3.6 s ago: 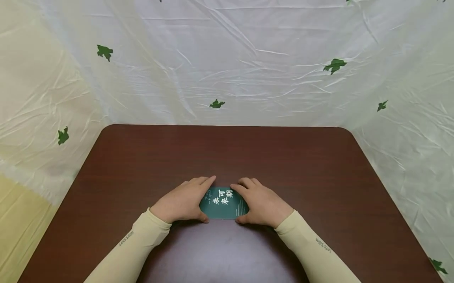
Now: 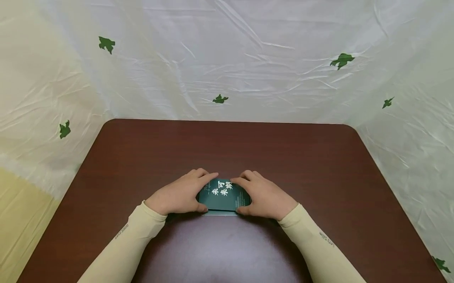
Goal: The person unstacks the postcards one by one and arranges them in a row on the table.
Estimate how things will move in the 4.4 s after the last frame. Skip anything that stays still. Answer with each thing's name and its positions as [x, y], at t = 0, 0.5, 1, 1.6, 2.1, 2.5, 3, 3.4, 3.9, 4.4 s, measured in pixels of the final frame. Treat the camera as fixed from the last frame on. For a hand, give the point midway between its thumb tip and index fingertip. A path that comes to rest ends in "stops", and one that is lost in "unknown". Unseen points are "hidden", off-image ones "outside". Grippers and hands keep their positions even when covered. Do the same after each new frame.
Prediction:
green postcard with four large characters: [224, 194] [195, 176] [163, 168] [152, 165] [148, 165] stops
green postcard with three text lines: [222, 213] [222, 213] [222, 213] [222, 213] [222, 213] [222, 213] [222, 213] [227, 200] stops
left hand: [221, 190] [193, 172] [160, 165] [151, 161] [144, 161] [144, 162] [191, 164] [225, 196] stops
right hand: [241, 194] [214, 177] [182, 168] [171, 165] [165, 165] [167, 166] [207, 179] [234, 199] stops

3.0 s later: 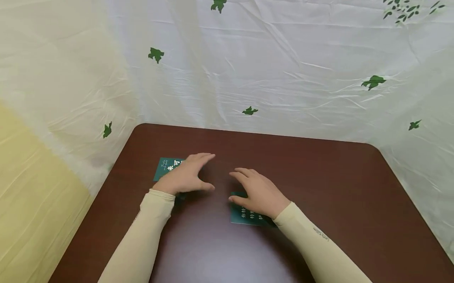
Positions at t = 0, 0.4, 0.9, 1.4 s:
left hand: [222, 170] [253, 204] stops
right hand: [237, 185] [262, 207] stops

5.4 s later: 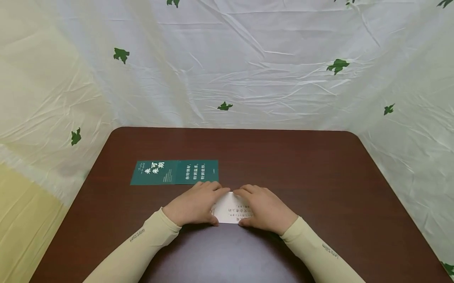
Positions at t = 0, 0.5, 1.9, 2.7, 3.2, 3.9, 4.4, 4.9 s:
cream postcard with red pattern: [233, 208] [232, 207] [240, 172] stops
left hand: [232, 205] [232, 204] [240, 169] [238, 169] [238, 169] [238, 169] [238, 167] [231, 171]
right hand: [244, 206] [244, 207] [253, 172] [251, 172] [251, 172] [251, 172] [251, 169] [245, 183]

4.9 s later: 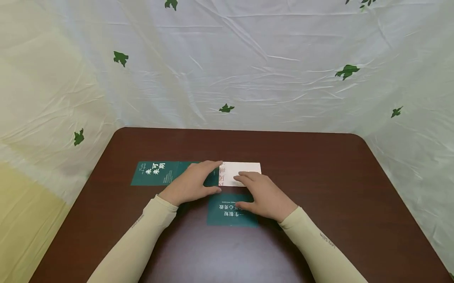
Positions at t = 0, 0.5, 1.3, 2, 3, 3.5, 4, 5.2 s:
green postcard with two text lines: [233, 209] [233, 209] [230, 209] [229, 209] [230, 209] [234, 206] [258, 187] [281, 179]
left hand: [230, 176] [237, 205] [233, 209] [233, 208] [234, 206] [239, 204] [261, 186] [283, 177]
right hand: [243, 189] [241, 208] [242, 211] [241, 211] [240, 210] [246, 205] [269, 187] [292, 178]

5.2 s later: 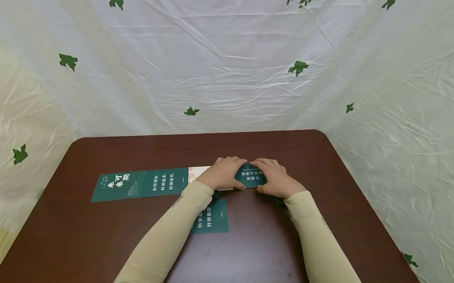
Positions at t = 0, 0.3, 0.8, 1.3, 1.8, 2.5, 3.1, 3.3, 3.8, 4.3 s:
green postcard with three text lines: [206, 217] [206, 217] [206, 217] [206, 217] [206, 217] [206, 217] [200, 210] stops
left hand: [254, 173] [253, 173] [253, 173] [245, 170] [216, 189] [205, 209] [202, 211] stops
right hand: [261, 173] [261, 173] [260, 173] [255, 171] [228, 188] [218, 212] stops

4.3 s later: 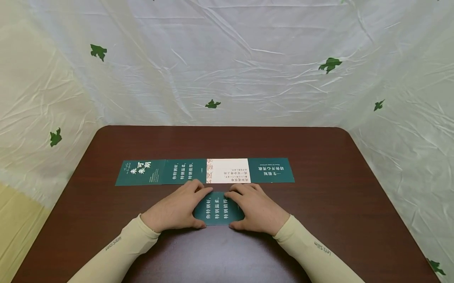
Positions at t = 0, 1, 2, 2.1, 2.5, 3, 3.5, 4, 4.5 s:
green postcard with three text lines: [219, 208] [221, 207] [239, 194] [248, 187] [285, 176] [309, 169] [315, 171] stops
left hand: [218, 206] [220, 206] [237, 192] [245, 186] [282, 174] [307, 166] [312, 169] stops
right hand: [234, 209] [233, 207] [253, 192] [262, 186] [300, 175] [322, 166] [326, 168] [326, 170] [319, 162]

